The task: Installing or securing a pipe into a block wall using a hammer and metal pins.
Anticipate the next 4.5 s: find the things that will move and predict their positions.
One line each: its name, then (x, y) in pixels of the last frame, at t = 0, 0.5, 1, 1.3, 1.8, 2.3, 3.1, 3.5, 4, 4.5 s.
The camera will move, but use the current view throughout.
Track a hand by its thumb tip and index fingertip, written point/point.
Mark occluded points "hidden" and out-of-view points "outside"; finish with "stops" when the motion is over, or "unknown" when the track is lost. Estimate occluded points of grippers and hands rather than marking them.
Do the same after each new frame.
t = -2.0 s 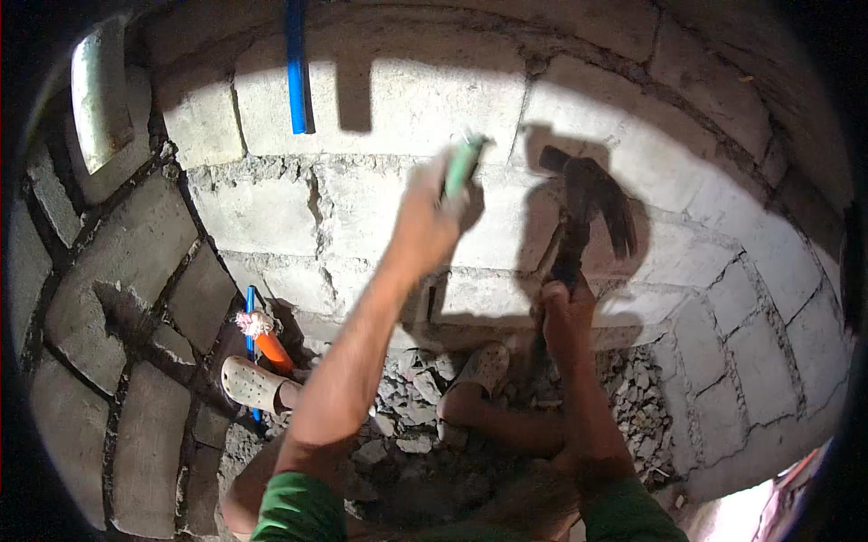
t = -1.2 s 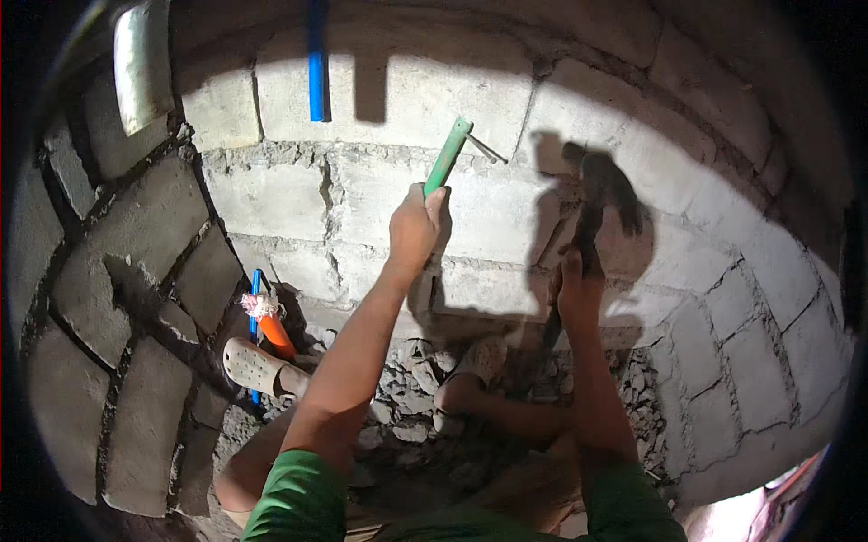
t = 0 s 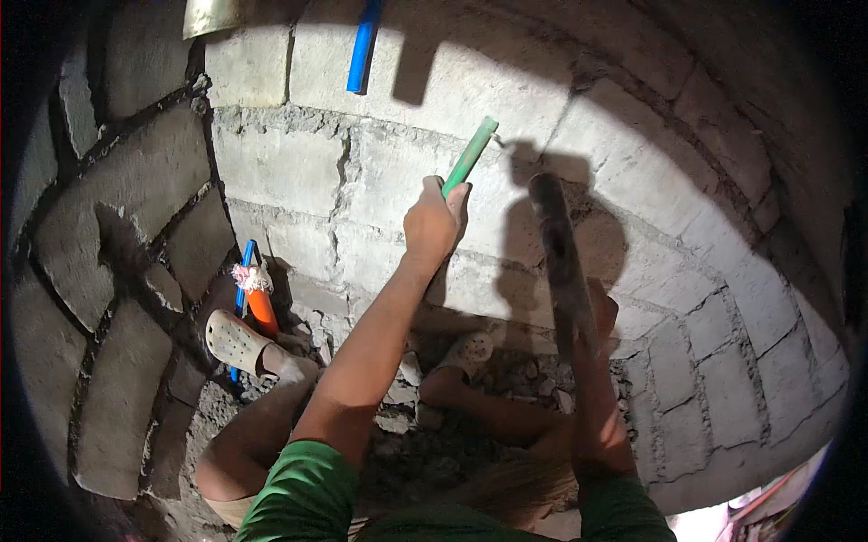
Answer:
claw hammer with dark handle: (567, 271) (621, 190) (575, 236) (575, 258) (556, 245) (559, 245) (588, 176) (579, 138) (561, 111) (564, 102)
short green plastic pipe: (452, 183) (452, 196) (452, 278) (445, 313) (425, 284) (441, 273) (462, 115) (464, 113) (461, 111) (458, 107)
long metal nail: (498, 140) (515, 187) (535, 254) (531, 258) (525, 265) (525, 248) (570, 167) (552, 128) (536, 107) hidden
left hand: (462, 185)/(443, 197) (445, 206)/(442, 187) (469, 282)/(446, 267) (471, 317)/(448, 302) (436, 297)/(428, 280) (451, 286)/(446, 278) (481, 115)/(497, 96) (495, 112)/(513, 88) (504, 107)/(515, 87) (525, 112)/(538, 101)
right hand: (556, 303)/(567, 287) (566, 234)/(570, 227) (533, 267)/(553, 261) (523, 288)/(531, 285) (513, 280)/(522, 282) (523, 264)/(534, 257) (556, 182)/(564, 196) (548, 147)/(557, 150) (536, 121)/(547, 129) (542, 112)/(547, 119)

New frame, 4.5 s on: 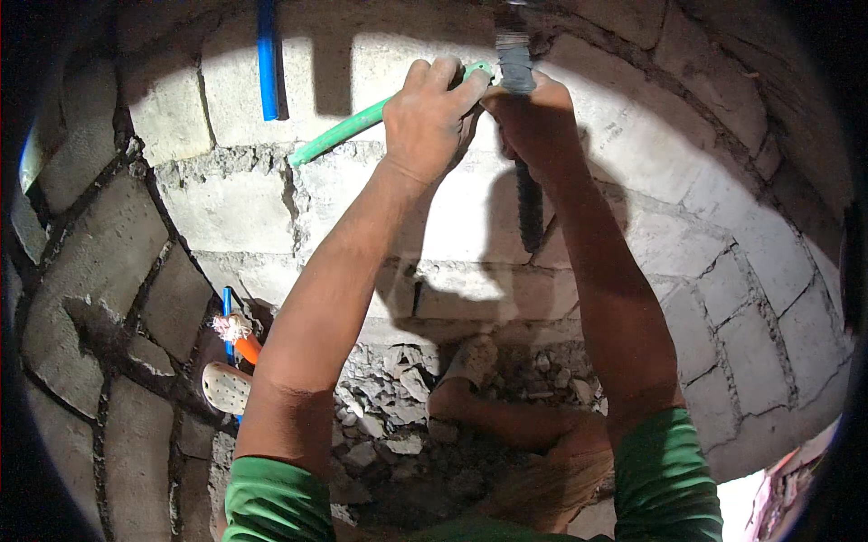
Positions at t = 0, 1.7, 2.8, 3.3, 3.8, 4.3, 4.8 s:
claw hammer with dark handle: (515, 76) (547, 173) (535, 270) (571, 252) (526, 225) (506, 130) (537, 135)
short green plastic pipe: (388, 110) (386, 109) (416, 356) (381, 212) (371, 187) (369, 186) (362, 186)
long metal nail: hidden (485, 96) (427, 255) (426, 128) (395, 110) stops
left hand: (470, 97)/(482, 81) (468, 88)/(470, 76) (424, 365)/(431, 341) (388, 219)/(384, 216) (381, 205)/(357, 174) (379, 203)/(358, 172) (364, 206)/(351, 170)
right hand: (490, 93)/(498, 100) (545, 208)/(544, 213) (496, 285)/(506, 271) (547, 278)/(555, 274) (523, 254)/(516, 240) (518, 188)/(529, 178) (546, 210)/(560, 200)

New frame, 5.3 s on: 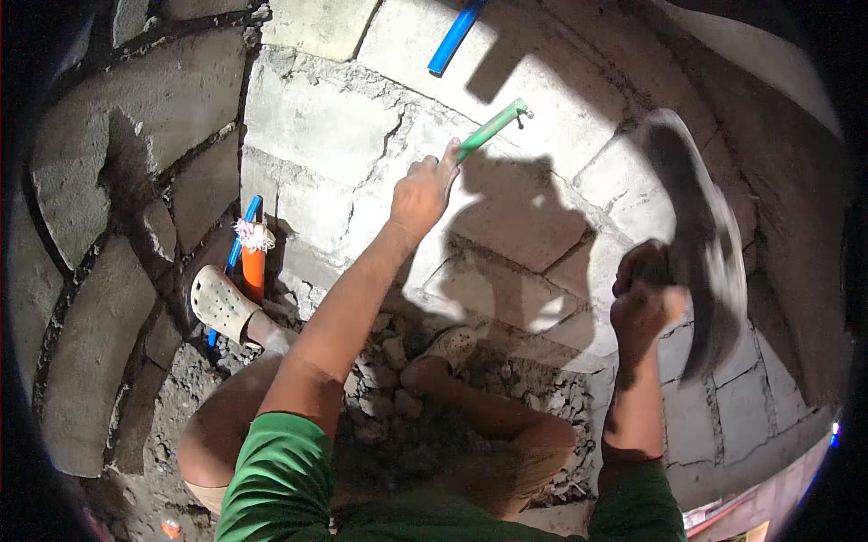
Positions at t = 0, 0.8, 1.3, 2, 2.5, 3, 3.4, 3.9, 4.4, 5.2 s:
claw hammer with dark handle: (685, 244) (700, 239) (615, 312) (608, 225) (604, 222) (609, 230) (597, 214) (592, 210) (518, 353) (481, 409)
short green plastic pipe: (454, 159) (456, 159) (469, 190) (515, 183) (516, 187) (519, 193) (510, 190) (508, 189) (408, 320) (331, 318)
long metal nail: (519, 118) (519, 118) (556, 133) (585, 131) (582, 134) (580, 140) hidden hidden hidden hidden
left hand: (451, 174)/(452, 142) (455, 177)/(455, 145) (476, 200)/(458, 177) (518, 189)/(499, 188) (519, 183)/(500, 182) (520, 199)/(504, 198) (506, 199)/(495, 198) (505, 193)/(492, 189) (414, 332)/(406, 330) (335, 312)/(340, 322)
right hand: (631, 281)/(629, 261) (639, 259)/(633, 254) (604, 318)/(594, 327) (598, 251)/(598, 243) (599, 233)/(600, 235) (600, 240)/(602, 239) (603, 245)/(610, 230) (600, 234)/(600, 231) (506, 367)/(502, 377) (482, 394)/(474, 412)

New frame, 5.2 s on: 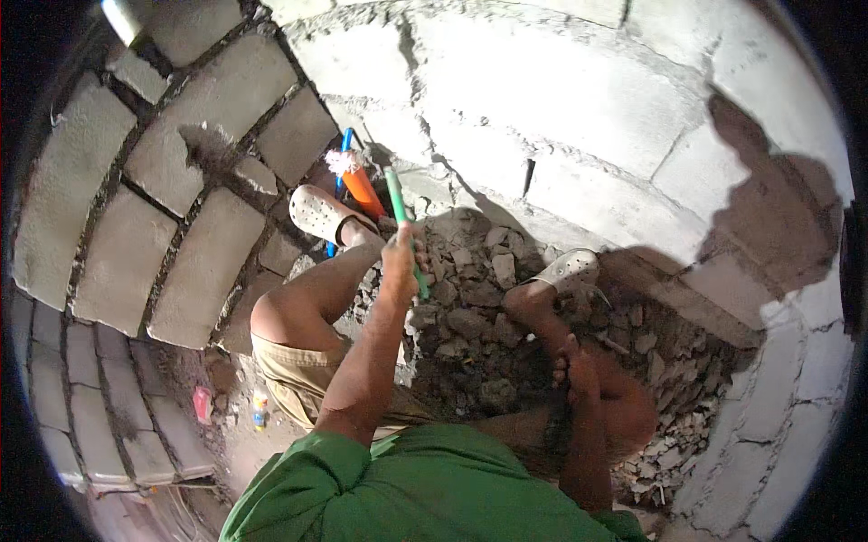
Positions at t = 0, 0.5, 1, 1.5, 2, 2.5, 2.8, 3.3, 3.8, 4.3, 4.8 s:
claw hammer with dark handle: (566, 352) (558, 350) (502, 387) (508, 368) (503, 188) (484, 182) (490, 165) (487, 193) (475, 190) (471, 166) (444, 158)
short green plastic pipe: (404, 230) (399, 230) (409, 232) (432, 206) (440, 200) (440, 203) (439, 201) (437, 209) (444, 206) (436, 203) (446, 204)
long metal nail: hidden hidden (411, 181) (443, 157) (445, 149) (444, 156) (442, 152) (446, 152) (449, 153) (445, 153) (441, 153)
left hand: (406, 225)/(415, 234) (406, 223)/(409, 234) (412, 227)/(418, 233) (436, 212)/(430, 212) (441, 204)/(440, 209) (444, 208)/(442, 214) (441, 207)/(439, 214) (439, 211)/(439, 218) (445, 210)/(442, 218) (437, 207)/(447, 218) (446, 206)/(455, 218)
right hand: (569, 334)/(559, 355) (552, 346)/(554, 364) (493, 378)/(510, 388) (494, 369)/(524, 365) (493, 226)/(506, 233) (476, 209)/(491, 204) (479, 197)/(488, 210) (479, 216)/(492, 216) (468, 219)/(475, 233) (465, 197)/(478, 211) (438, 188)/(465, 187)

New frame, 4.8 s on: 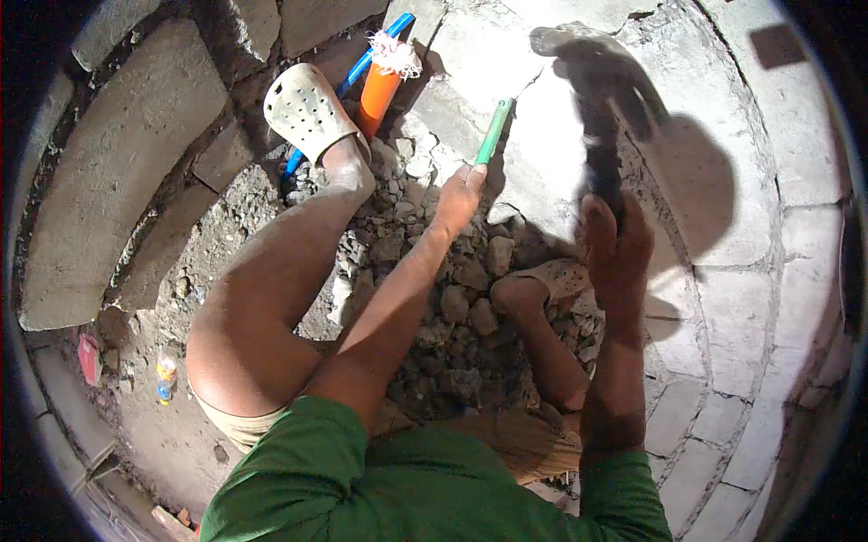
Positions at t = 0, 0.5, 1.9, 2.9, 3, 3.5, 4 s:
claw hammer with dark handle: (602, 163) (588, 131) (571, 218) (506, 306) (516, 287) (530, 181) (571, 212)
long metal nail: (505, 103) hidden hidden hidden hidden hidden (518, 127)
left hand: (482, 167)/(480, 182) (486, 166)/(476, 175) (475, 171)/(467, 181) (468, 170)/(458, 180) (468, 168)/(453, 176) (477, 172)/(459, 174) (484, 180)/(467, 183)
right hand: (588, 198)/(596, 203) (586, 165)/(591, 169) (559, 263)/(558, 270) (503, 329)/(500, 330) (512, 314)/(505, 318) (534, 207)/(540, 208) (546, 236)/(555, 229)

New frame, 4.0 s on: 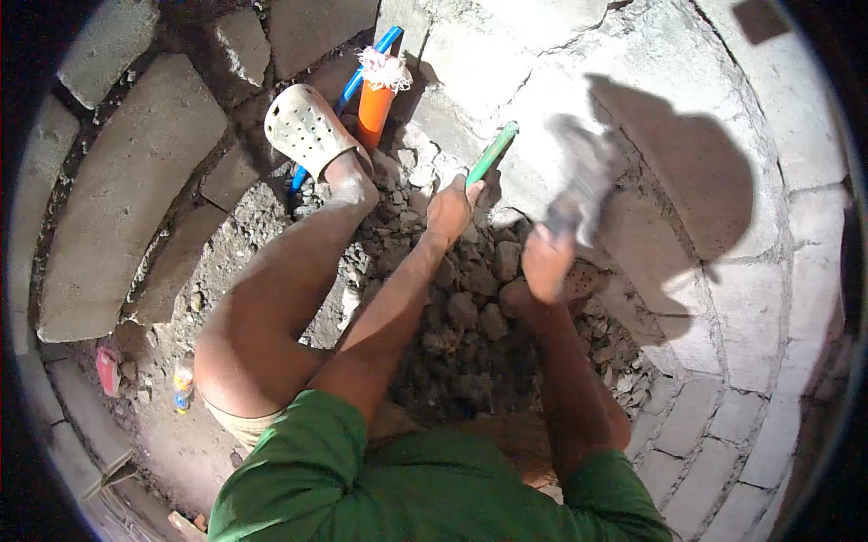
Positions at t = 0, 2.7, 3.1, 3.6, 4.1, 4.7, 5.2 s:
claw hammer with dark handle: (567, 210) (552, 181) (514, 153) (513, 148) (521, 153) (509, 310) (578, 218)
short green plastic pipe: (472, 179) (450, 174) (450, 177) (452, 175) (459, 181) (454, 188) (455, 177)
left hand: (477, 184)/(461, 188) (454, 178)/(448, 191) (456, 180)/(444, 192) (458, 178)/(448, 191) (466, 183)/(457, 195) (462, 195)/(444, 201) (462, 182)/(449, 191)
right hand: (543, 236)/(551, 228) (548, 220)/(554, 226) (521, 177)/(537, 178) (517, 167)/(538, 168) (520, 177)/(546, 175) (498, 333)/(505, 327) (555, 255)/(551, 265)

